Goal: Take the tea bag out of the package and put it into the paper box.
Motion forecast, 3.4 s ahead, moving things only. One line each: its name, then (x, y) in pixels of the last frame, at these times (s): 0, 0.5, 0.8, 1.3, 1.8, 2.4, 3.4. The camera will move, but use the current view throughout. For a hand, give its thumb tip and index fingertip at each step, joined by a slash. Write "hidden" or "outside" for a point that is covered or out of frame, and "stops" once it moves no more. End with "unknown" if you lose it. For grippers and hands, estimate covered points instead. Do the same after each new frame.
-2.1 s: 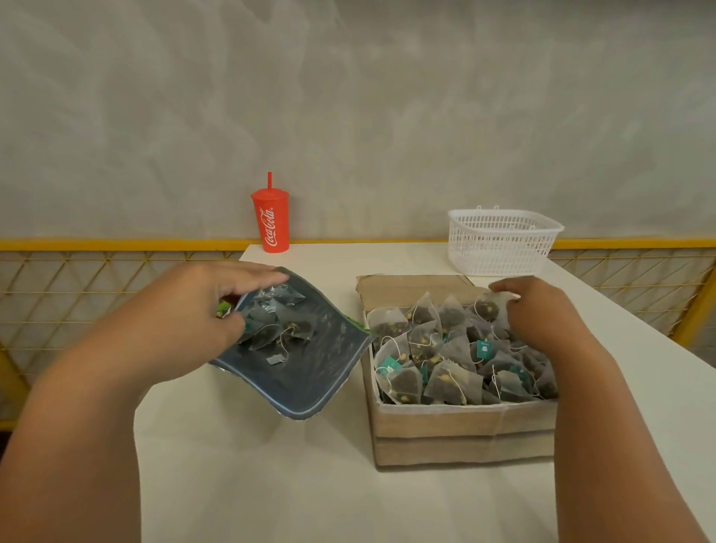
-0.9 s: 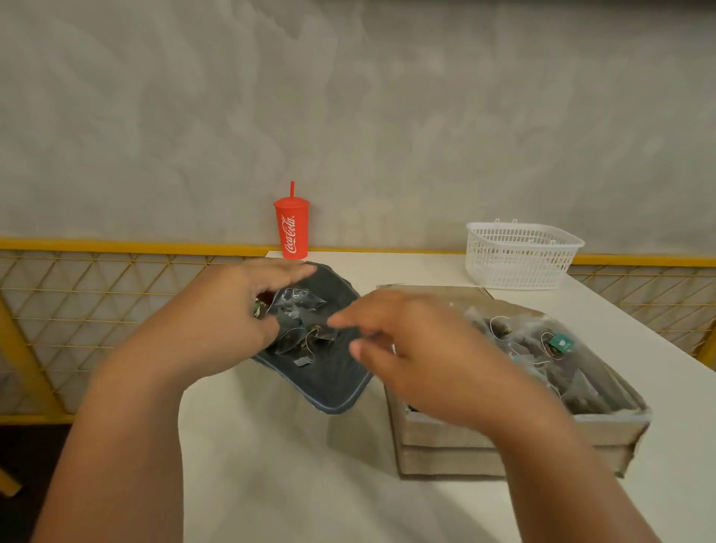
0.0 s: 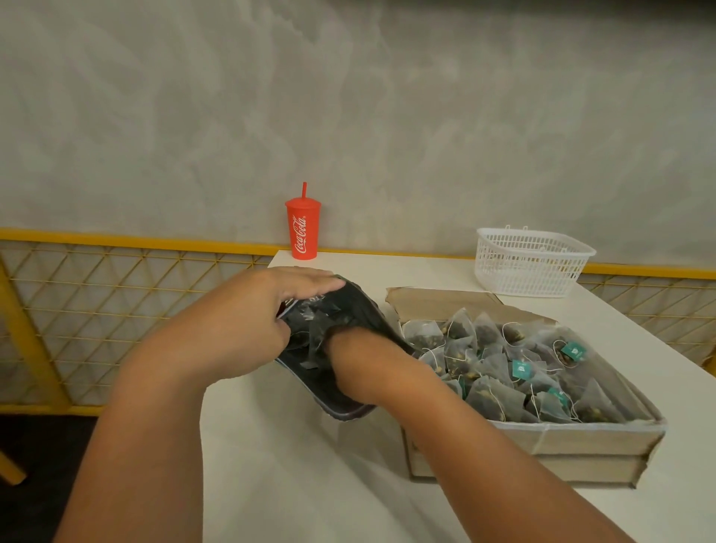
green tea pouch: (327, 330) (344, 340) (359, 334) (374, 321) (374, 323) (369, 322) (339, 291)
pyramid tea bag: hidden (373, 341) (506, 289) (594, 346) (584, 378) stops
left hand: (274, 310)/(354, 271) (285, 309)/(357, 269) (295, 302)/(357, 254) (312, 302)/(366, 240) (307, 303)/(363, 246) (300, 299)/(356, 243) (307, 273)/(345, 233)
right hand: (335, 363)/(327, 352) (374, 329)/(359, 326) (502, 272)/(507, 267) (607, 330)/(599, 333) (576, 383)/(555, 370) (595, 341)/(573, 333) (324, 344)/(325, 339)

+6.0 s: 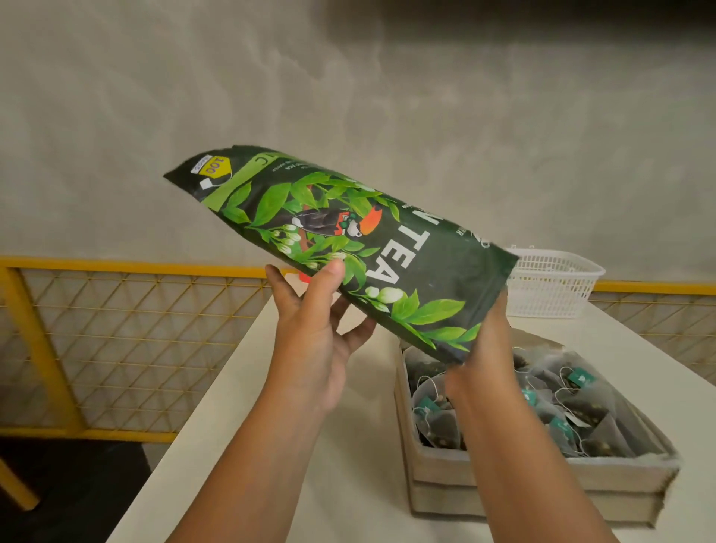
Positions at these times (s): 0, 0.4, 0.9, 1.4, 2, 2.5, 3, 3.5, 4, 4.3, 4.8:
green tea pouch: (352, 246) (356, 260) (354, 295) (373, 338) (352, 345) (360, 331) (339, 331) (353, 337) (352, 333) (357, 343) (364, 329)
pyramid tea bag: hidden hidden hidden hidden (346, 384) (360, 369) (378, 350) (577, 338) (582, 427) stops
left hand: (339, 264)/(294, 245) (343, 270)/(329, 256) (323, 296)/(339, 278) (344, 309)/(332, 280) (293, 328)/(341, 287) (296, 330)/(345, 289) (284, 326)/(328, 272) (293, 328)/(337, 276) (297, 328)/(337, 272) (294, 324)/(344, 275) (294, 326)/(349, 287)
right hand: (472, 275)/(463, 273) (464, 262)/(503, 255) (410, 308)/(464, 282) (409, 353)/(465, 310) (401, 334)/(433, 289) (330, 366)/(315, 343) (399, 327)/(377, 335) (587, 315)/(586, 315) (587, 388)/(576, 386) (564, 379)/(555, 382) (332, 365)/(324, 365)

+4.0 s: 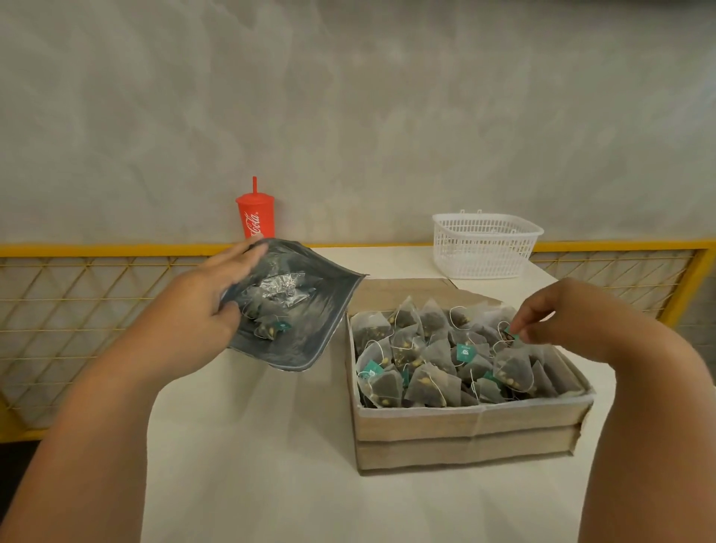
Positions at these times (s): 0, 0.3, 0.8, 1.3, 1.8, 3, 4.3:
green tea pouch: (291, 302) (295, 312) (302, 297) (292, 299) (282, 310) (286, 309) (206, 244)
pyramid tea bag: hidden hidden hidden hidden (336, 314) (415, 349) (415, 349)
left hand: (230, 301)/(270, 238) (225, 297)/(277, 241) (225, 299)/(283, 254) (219, 297)/(279, 256) (218, 299)/(270, 249) (211, 293)/(263, 254) (210, 299)/(235, 268)
right hand: (519, 337)/(508, 337) (499, 332)/(489, 335) (272, 337)/(266, 338) (269, 330)/(269, 333) (345, 301)/(325, 294) (385, 309)/(365, 288) (250, 336)/(322, 282)

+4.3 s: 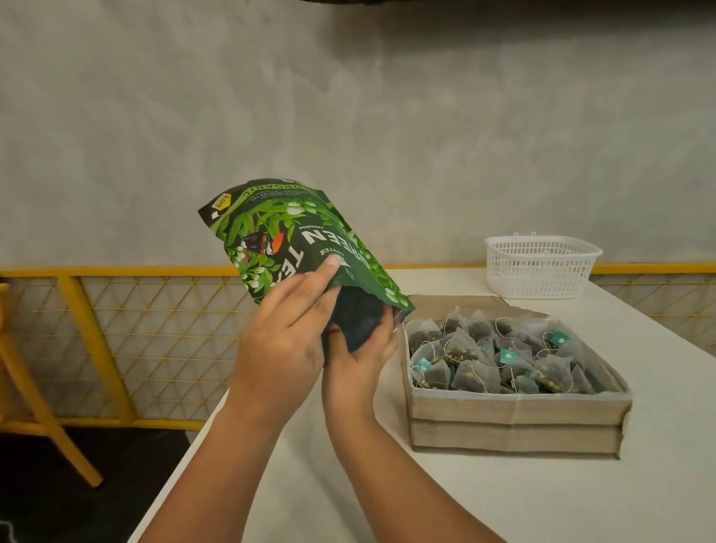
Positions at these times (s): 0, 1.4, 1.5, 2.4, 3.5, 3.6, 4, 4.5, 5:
green tea pouch: (308, 257) (321, 334) (327, 338) (342, 356) (346, 354) (339, 356) (339, 340) (331, 345) (328, 352)
pyramid tea bag: hidden (336, 383) (330, 387) (432, 320) (537, 346) stops
pyramid tea bag: hidden hidden hidden (333, 382) (333, 379) (332, 380) (337, 375) (345, 369) (354, 362)
left hand: (317, 288)/(327, 273) (278, 338)/(307, 300) (283, 346)/(313, 307) (294, 348)/(316, 317) (295, 340)/(320, 305) (297, 339)/(321, 305) (293, 345)/(319, 309) (289, 350)/(319, 317) (288, 345)/(310, 309)
right hand: (331, 326)/(383, 289) (361, 358)/(349, 335) (342, 378)/(329, 360) (435, 304)/(425, 296) (437, 318)/(398, 310) (376, 341)/(350, 329) (325, 383)/(301, 347) (322, 385)/(318, 381) (365, 360)/(345, 357)

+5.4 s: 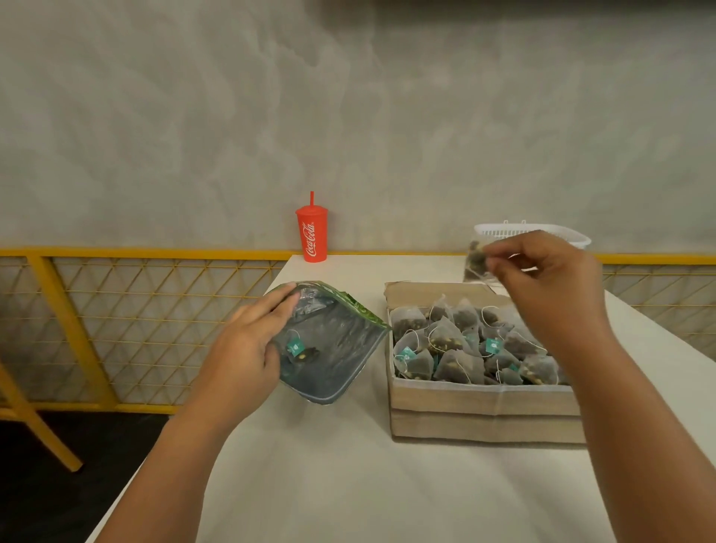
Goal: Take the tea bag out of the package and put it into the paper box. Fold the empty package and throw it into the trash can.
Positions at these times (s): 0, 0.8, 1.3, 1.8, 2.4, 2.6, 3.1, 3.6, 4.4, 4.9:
green tea pouch: (324, 339) (326, 339) (321, 325) (327, 332) (321, 335) (334, 339) (338, 340) (327, 307) (288, 313) (283, 318)
pyramid tea bag: (479, 263) (466, 317) stops
pyramid tea bag: (300, 352) (301, 350) (299, 342) (315, 346) (337, 351) (414, 309) (506, 300) (491, 339) stops
left hand: (262, 333)/(294, 284) (266, 326)/(301, 283) (273, 332)/(305, 290) (276, 359)/(320, 305) (265, 344)/(307, 284) (264, 343)/(303, 282) (268, 342)/(309, 282) (268, 309)/(291, 245) (159, 106)/(190, 118) (213, 304)/(232, 307)
right hand: (485, 258)/(482, 251) (486, 289)/(475, 270) (316, 361)/(296, 355) (309, 361)/(306, 358) (346, 341)/(323, 326) (428, 301)/(413, 286) (516, 292)/(504, 281) (474, 311)/(465, 281) (378, 229)/(370, 254) (346, 271)/(336, 292)

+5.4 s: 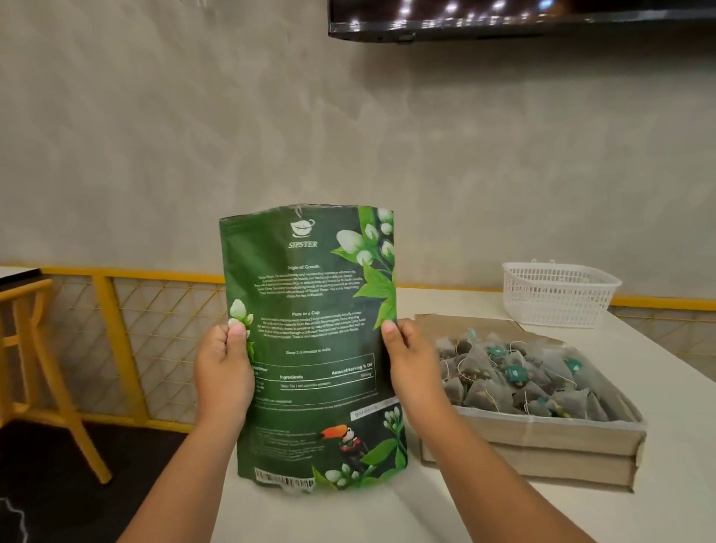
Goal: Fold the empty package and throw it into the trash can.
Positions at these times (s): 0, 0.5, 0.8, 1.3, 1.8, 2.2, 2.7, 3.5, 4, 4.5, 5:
green tea pouch: (313, 349) (322, 339) (313, 370) (328, 420) (324, 412) (322, 411) (327, 414) (311, 457) (318, 460) (318, 464) (318, 455)
left hand: (233, 319)/(250, 339) (235, 311)/(243, 317) (238, 368)/(246, 384) (303, 449)/(306, 391) (282, 465)/(317, 423) (276, 484)/(309, 449) (318, 450)/(302, 418) (313, 423)/(309, 394) (309, 399)/(301, 378) (307, 393)/(299, 373) (310, 389)/(296, 370)
right hand: (384, 320)/(380, 342) (406, 314)/(397, 335) (367, 341)/(388, 307) (292, 444)/(303, 395) (343, 467)/(311, 432) (340, 480)/(319, 449) (306, 468)/(320, 420) (318, 470)/(326, 426) (323, 429)/(329, 396) (317, 391)/(326, 369) (325, 432)/(346, 399)

